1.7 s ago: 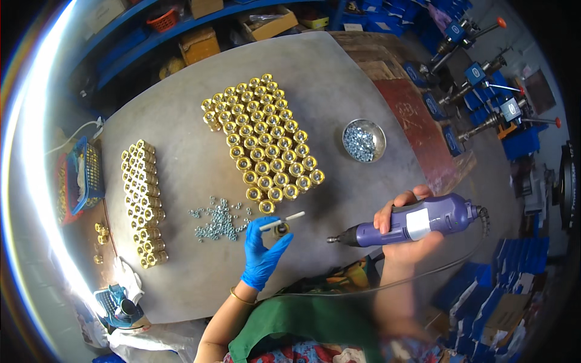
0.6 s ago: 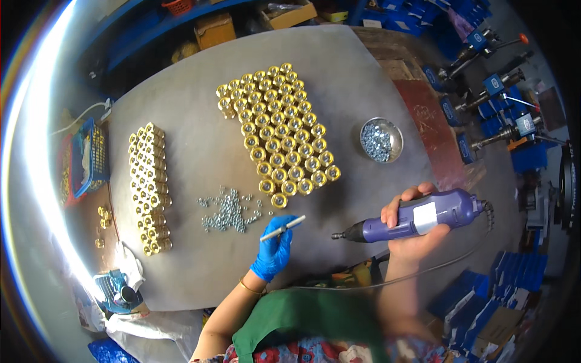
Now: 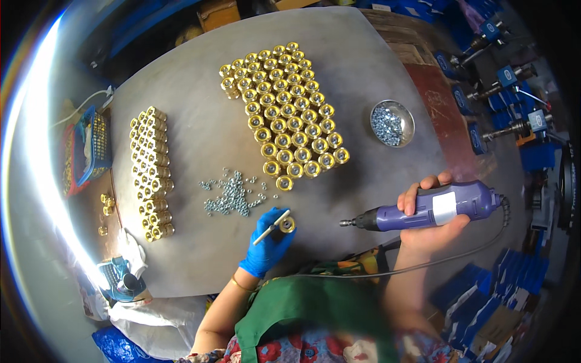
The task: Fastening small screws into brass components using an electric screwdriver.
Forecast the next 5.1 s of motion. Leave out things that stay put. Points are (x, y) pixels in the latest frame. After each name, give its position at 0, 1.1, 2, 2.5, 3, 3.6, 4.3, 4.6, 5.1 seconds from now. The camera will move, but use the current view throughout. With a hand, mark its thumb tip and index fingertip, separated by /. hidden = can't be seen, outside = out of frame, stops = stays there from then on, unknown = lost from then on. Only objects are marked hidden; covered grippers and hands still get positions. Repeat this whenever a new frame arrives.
purple electric screwdriver: (428, 209) (435, 217) (435, 220) (429, 219) (413, 218) (412, 222) (509, 233) (489, 226) (482, 211)
metal T-handle wrench: (271, 228) (289, 210) (299, 218) (303, 211) (299, 212) (262, 205) (282, 201) (299, 197) (282, 198)
cylindrical brass component: (287, 224) (305, 218) hidden hidden hidden (297, 225) (309, 204) (335, 219) (334, 213)
left hand: (294, 232)/(280, 213) (303, 211)/(298, 206) (300, 223)/(303, 210) (297, 223)/(300, 209) (300, 227)/(296, 212) (283, 224)/(283, 213) (285, 189)/(309, 203) (321, 220)/(332, 206) (321, 212)/(325, 202)
right hand: (472, 228)/(441, 172) (472, 237)/(447, 185) (459, 238)/(436, 190) (445, 245)/(416, 177) (427, 244)/(396, 180) (428, 237)/(398, 185) (535, 268)/(544, 216) (537, 256)/(533, 205) (533, 234)/(519, 181)

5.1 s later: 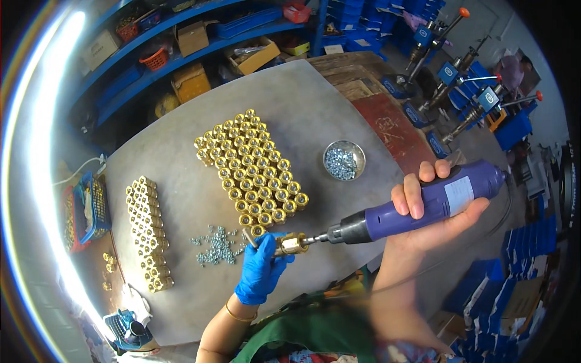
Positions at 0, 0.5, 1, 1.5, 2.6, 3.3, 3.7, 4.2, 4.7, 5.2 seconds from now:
purple electric screwdriver: (418, 207) (414, 214) (392, 208) (401, 196) (380, 201) (346, 209) (337, 210) (325, 207) (332, 205) (336, 207)
metal T-handle wrench: (251, 240) (259, 241) (245, 242) (178, 201) (199, 165) (221, 232) (220, 233) (248, 253) (196, 221) (214, 212)
cylindrical brass component: (292, 244) (290, 246) (278, 247) (211, 194) (210, 161) stops
left hand: (282, 245)/(289, 239) (268, 235)/(285, 252) (281, 258)/(274, 242) (198, 195)/(202, 191) (216, 169)/(203, 165) (230, 234)/(224, 230) (227, 237)/(228, 234) (244, 252)/(255, 241) (200, 228)/(201, 224) (213, 220)/(212, 217)
right hand: (488, 204)/(444, 166) (488, 237)/(447, 160) (472, 207)/(416, 168) (475, 188)/(432, 128) (443, 183)/(397, 150) (406, 189)/(360, 163) (402, 182)/(351, 164) (378, 177)/(343, 171) (378, 174)/(348, 168) (382, 174)/(353, 170)

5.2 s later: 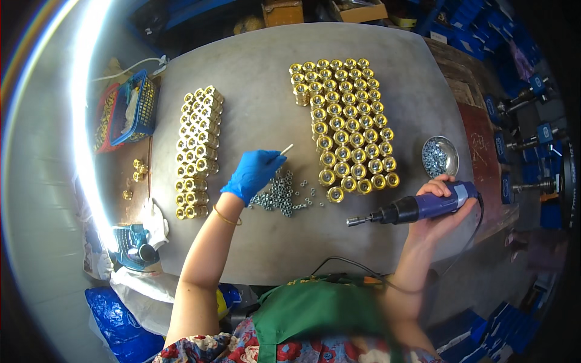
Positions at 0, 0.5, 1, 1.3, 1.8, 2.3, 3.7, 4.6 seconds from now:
purple electric screwdriver: (422, 206) (425, 205) (424, 206) (424, 205) (429, 210) (433, 207) (452, 218) (428, 209)
metal T-handle wrench: (284, 152) (205, 153) (205, 156) (211, 164) (265, 206) (277, 202) (309, 91) (276, 170)
cylindrical brass component: hidden hidden hidden (212, 174) (310, 219) (324, 216) (302, 100) (302, 104)
left hand: (282, 161)/(279, 156) (214, 159)/(210, 159) (212, 168)/(201, 155) (215, 179)/(212, 161) (291, 210)/(297, 204) (304, 210)/(307, 203) (302, 107)/(300, 80) (287, 178)/(288, 176)
right hand: (476, 198)/(455, 179) (481, 197)/(460, 178) (479, 195)/(457, 177) (478, 195)/(455, 176) (491, 208)/(470, 180) (494, 210)/(472, 183) (505, 223)/(489, 193) (489, 206)/(466, 178)

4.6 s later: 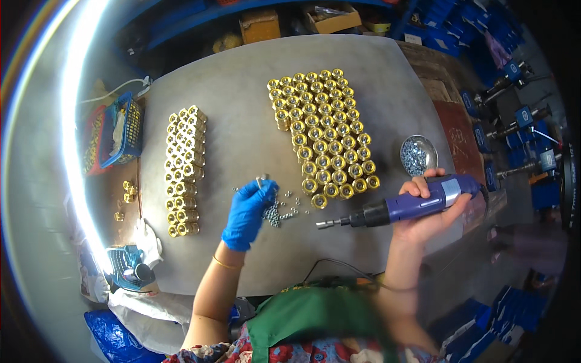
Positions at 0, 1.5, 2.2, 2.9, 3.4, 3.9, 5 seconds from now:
purple electric screwdriver: (409, 205) (396, 201) (393, 200) stops
metal T-handle wrench: (261, 183) (239, 180) (248, 175) (246, 164) (251, 168) (245, 163) (192, 161)
left hand: (272, 191)/(273, 188) (239, 187)/(241, 186) (251, 182)/(251, 181) (245, 170)/(248, 173) (247, 175)/(247, 171) (247, 169)/(246, 171) (199, 175)/(188, 161)
right hand: (469, 195)/(443, 171) (448, 183)/(423, 170) (446, 181)/(420, 169) (441, 179)/(415, 170) stops

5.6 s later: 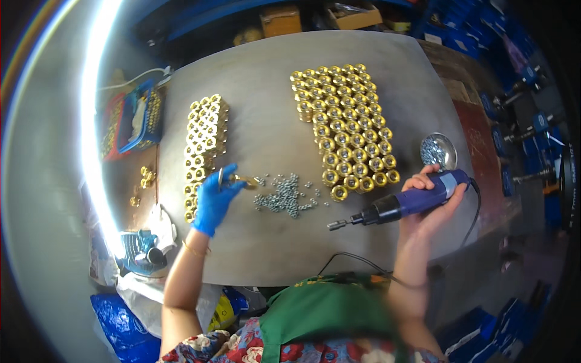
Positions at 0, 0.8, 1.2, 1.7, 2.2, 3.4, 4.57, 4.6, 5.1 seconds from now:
purple electric screwdriver: (409, 201) (429, 201) (427, 195) (438, 186) (445, 200) (412, 205) (429, 205) stops
metal T-handle wrench: (221, 179) (276, 210) (278, 204) (264, 139) (308, 113) (322, 225) (307, 167) (303, 162) (252, 145)
cylindrical brass component: (242, 182) (319, 219) (320, 214) (303, 153) (318, 119) (323, 132) stops
left hand: (241, 184)/(237, 170) (298, 212)/(305, 212) (298, 207)/(304, 210) (294, 153)/(263, 121) (307, 123)/(309, 96) (323, 232)/(330, 217) (306, 175)/(301, 169) (303, 171)/(298, 167) (254, 154)/(252, 152)
right hand: (467, 185)/(440, 168) (488, 196)/(461, 171) (485, 188)/(457, 165) (500, 192)/(478, 161) (498, 198)/(478, 175) (471, 191)/(446, 172) (483, 200)/(464, 181) (482, 199)/(463, 181) (481, 194)/(460, 178)

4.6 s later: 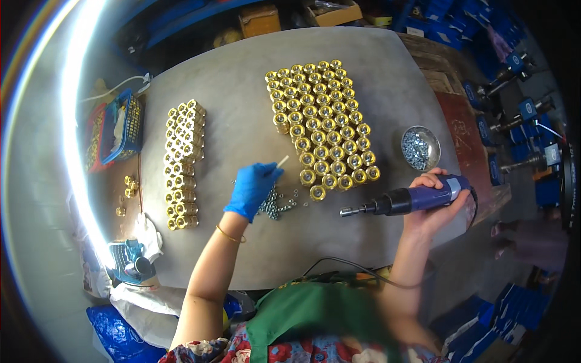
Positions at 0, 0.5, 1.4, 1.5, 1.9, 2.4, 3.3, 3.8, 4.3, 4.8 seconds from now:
purple electric screwdriver: (411, 200) (412, 199) (404, 199) (403, 197) (394, 196) (417, 199) (428, 193) (432, 205) (422, 203) (407, 203)
metal T-handle wrench: (281, 163) (229, 149) (197, 148) (198, 150) (223, 188) (258, 207) (243, 154) (283, 125) (300, 204) (306, 226)
cylindrical brass component: hidden hidden (197, 160) (198, 161) (261, 198) (305, 218) (281, 166) (283, 132) stops
left hand: (280, 172)/(276, 168) (230, 158)/(229, 156) (203, 162)/(196, 146) (205, 163)/(201, 146) (247, 190)/(252, 190) (284, 208)/(290, 208) (277, 167)/(247, 131) (279, 135)/(279, 114) (304, 209)/(302, 201) (309, 231)/(316, 224)
right hand: (467, 189)/(446, 172) (466, 184)/(442, 169) (458, 180)/(434, 167) (457, 178)/(432, 164) (457, 180)/(429, 161) (483, 194)/(455, 169) (488, 195)/(466, 164) (491, 205)/(470, 179) (482, 198)/(458, 173) (466, 193)/(441, 172)

